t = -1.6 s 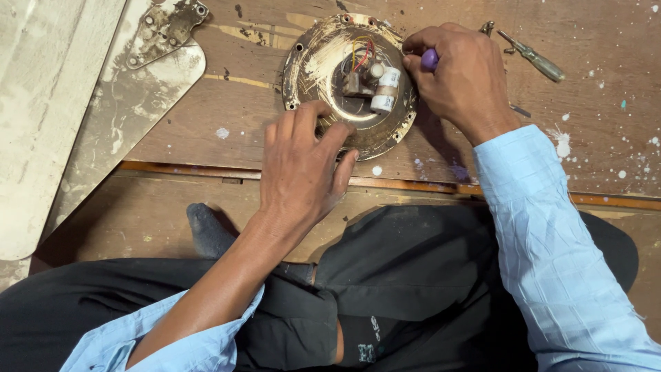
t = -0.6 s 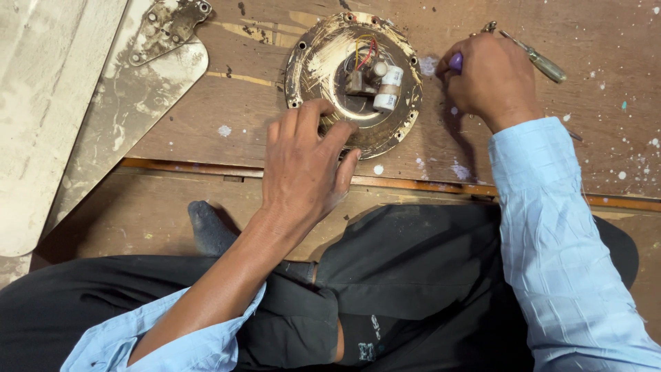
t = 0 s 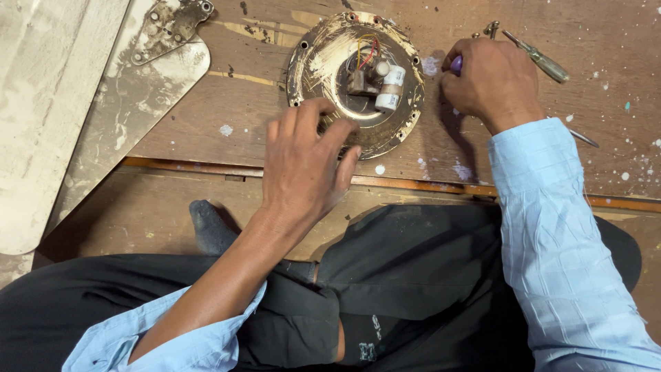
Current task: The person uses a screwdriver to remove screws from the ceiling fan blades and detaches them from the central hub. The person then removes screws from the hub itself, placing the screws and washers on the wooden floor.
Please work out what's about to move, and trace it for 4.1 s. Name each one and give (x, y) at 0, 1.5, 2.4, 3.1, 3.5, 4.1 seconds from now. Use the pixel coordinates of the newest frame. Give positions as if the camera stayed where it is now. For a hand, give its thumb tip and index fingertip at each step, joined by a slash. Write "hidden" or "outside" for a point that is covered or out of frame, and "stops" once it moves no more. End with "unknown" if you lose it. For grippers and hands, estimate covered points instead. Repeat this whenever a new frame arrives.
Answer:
purple-handled screwdriver: (456, 65) (540, 77) (451, 88) (447, 126) (434, 114) (406, 147)
left hand: (353, 153)/(348, 126) (320, 114)/(298, 77) (306, 84)/(284, 58) (320, 91)/(286, 70) (346, 126)/(350, 128) (333, 117)/(338, 107)
right hand: (453, 79)/(451, 66) outside/(600, 56) outside/(542, 42) (441, 81)/(468, 61) (520, 55)/(522, 78) (409, 160)/(406, 139)

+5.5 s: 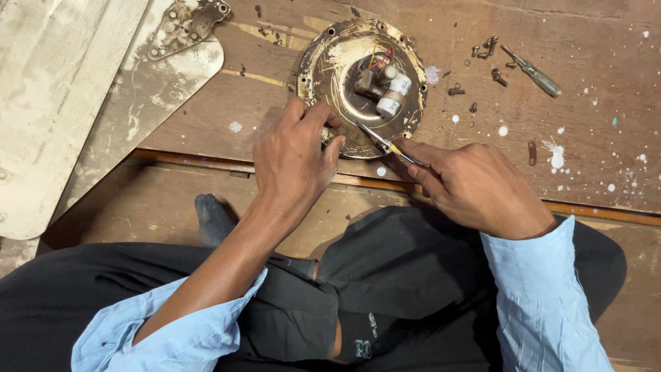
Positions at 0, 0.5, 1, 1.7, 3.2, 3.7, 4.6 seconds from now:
purple-handled screwdriver: (403, 156) (403, 156) (399, 157) (396, 160) (355, 171) (370, 181) (403, 164)
round metal fan hub with capacitor: (362, 89) (362, 89) (363, 87) (366, 87) (358, 91) (372, 89) (377, 97)
left hand: (341, 144)/(330, 122) (344, 143)/(332, 122) (356, 160)/(335, 137) (331, 143)/(315, 121) (324, 148)/(318, 97) (338, 152)/(327, 105) (319, 141)/(316, 116)
right hand: (411, 170)/(400, 141) (412, 170)/(403, 144) (405, 168)/(391, 132) (409, 178)/(387, 146) (367, 194)/(347, 147) (384, 222)/(367, 164) (404, 192)/(394, 143)

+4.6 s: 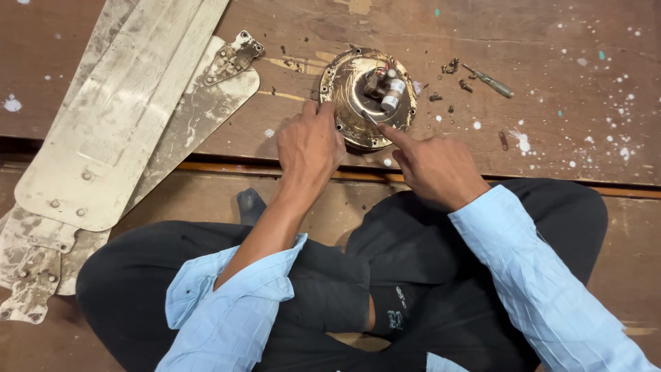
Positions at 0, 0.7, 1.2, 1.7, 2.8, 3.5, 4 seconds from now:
purple-handled screwdriver: (393, 137) (365, 119) (372, 127) (426, 163) (375, 142) (380, 150) (402, 173)
round metal fan hub with capacitor: (368, 98) (358, 76) (359, 91) (367, 101) (375, 97) (381, 100) (382, 101)
left hand: (330, 131)/(326, 113) (328, 114)/(325, 99) (330, 118)/(294, 86) (353, 138)/(321, 95) (366, 143)/(334, 92) (359, 147)/(327, 88) (356, 130)/(330, 118)
right hand: (396, 158)/(384, 123) (373, 141)/(364, 100) (382, 143)/(381, 128) (440, 179)/(438, 161) (388, 172)/(379, 144) (393, 179)/(387, 153) (418, 197)/(416, 175)

